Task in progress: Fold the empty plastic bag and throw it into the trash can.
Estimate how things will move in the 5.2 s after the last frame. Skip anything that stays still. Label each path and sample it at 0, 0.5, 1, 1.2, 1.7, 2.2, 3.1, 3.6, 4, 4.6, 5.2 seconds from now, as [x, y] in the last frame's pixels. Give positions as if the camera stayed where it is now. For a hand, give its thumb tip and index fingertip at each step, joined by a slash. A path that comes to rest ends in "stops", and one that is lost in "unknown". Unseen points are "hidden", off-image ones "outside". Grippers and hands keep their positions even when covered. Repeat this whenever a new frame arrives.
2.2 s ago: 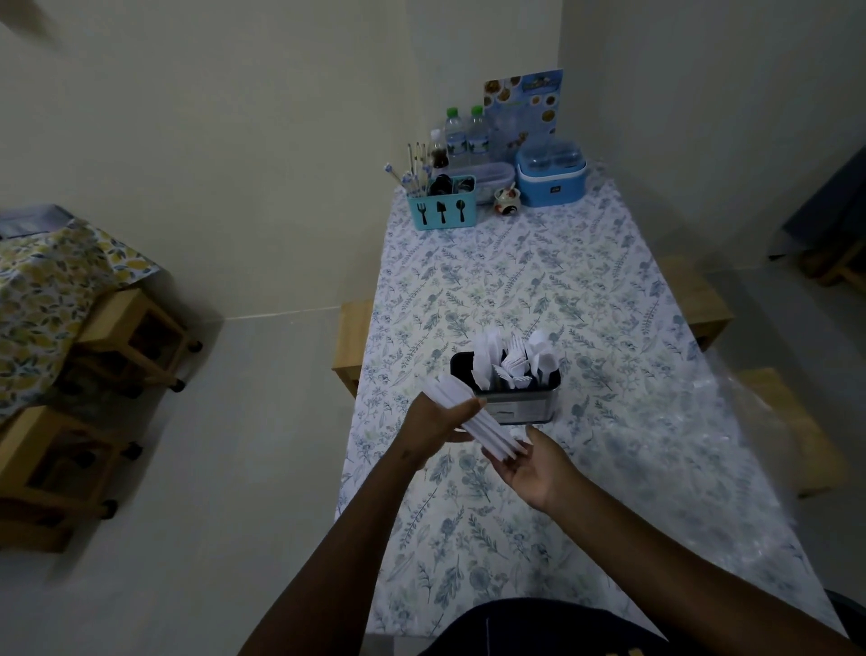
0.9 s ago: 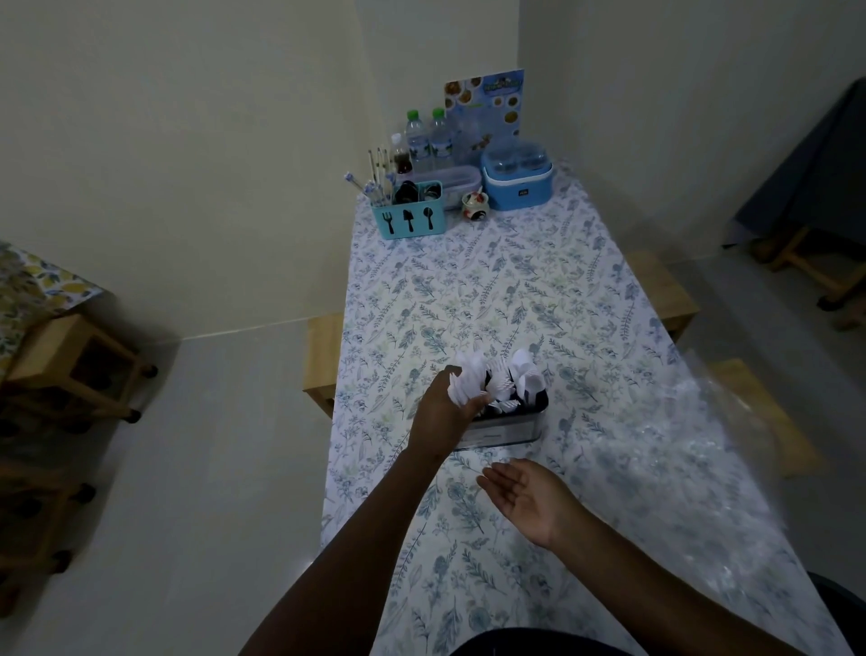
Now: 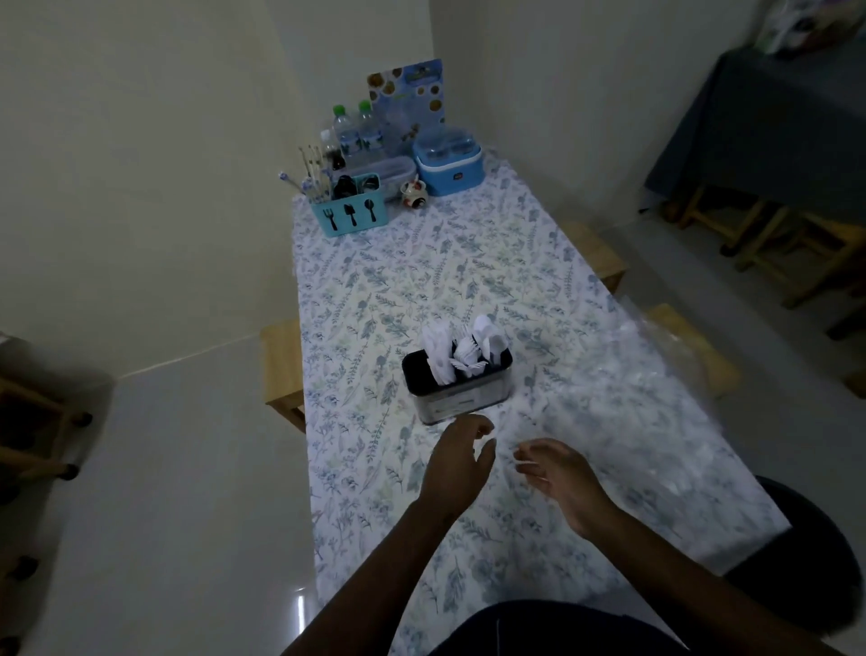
clear plastic bag: [622, 406] [622, 406] [654, 402] [651, 396] [635, 448] [568, 458] [578, 443] [610, 429] [612, 417] [616, 452] [638, 432]
left hand: [491, 439]/[491, 428] [570, 455]/[573, 438] [547, 428]/[554, 433] [537, 429]/[540, 427] [506, 441]/[500, 446] [457, 448]/[444, 435] [583, 500]/[572, 447] [662, 501]/[613, 433] [650, 451]/[619, 424] [572, 506]/[612, 484] [572, 456]/[586, 460]
right hand: [528, 447]/[518, 448] [613, 493]/[613, 460] [647, 477]/[635, 475] [632, 472]/[624, 472] [591, 504]/[582, 508] [573, 528]/[571, 490] [654, 438]/[645, 410] [656, 415]/[650, 398] [644, 365]/[633, 380] [632, 417]/[622, 419] [687, 416]/[684, 419]

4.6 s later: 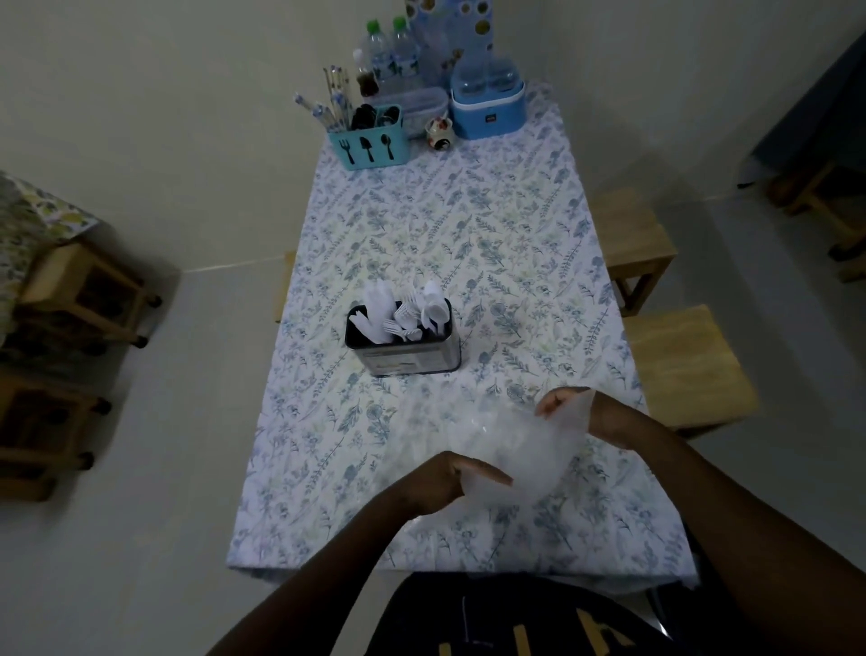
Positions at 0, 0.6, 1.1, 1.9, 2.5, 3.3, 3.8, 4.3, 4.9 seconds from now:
clear plastic bag: [507, 450] [536, 437] [550, 443] [520, 433] [520, 428] [516, 426] [519, 429] [518, 438] [762, 551]
left hand: [451, 488]/[500, 479] [469, 442]/[483, 449] [481, 441]/[485, 431] [443, 465]/[441, 447] [498, 449]/[483, 407] [518, 445]/[500, 402] [492, 431]/[479, 406] [457, 429]/[442, 415] [662, 479]/[658, 468]
right hand: [551, 420]/[543, 419] [602, 435]/[606, 437] [617, 488]/[613, 481] [587, 431]/[588, 445] [564, 422]/[590, 395] [531, 427]/[538, 388] [555, 422]/[571, 395] [565, 440]/[576, 441] [855, 638]/[858, 626]

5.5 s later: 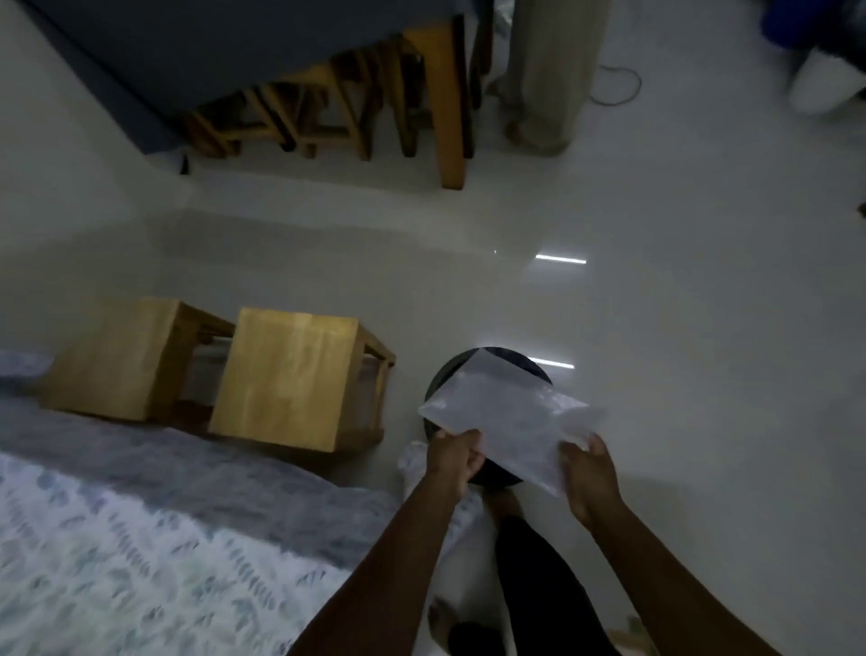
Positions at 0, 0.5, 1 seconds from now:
right hand: [561, 446]/[561, 427] [518, 442]/[522, 437] [507, 446]/[512, 440]

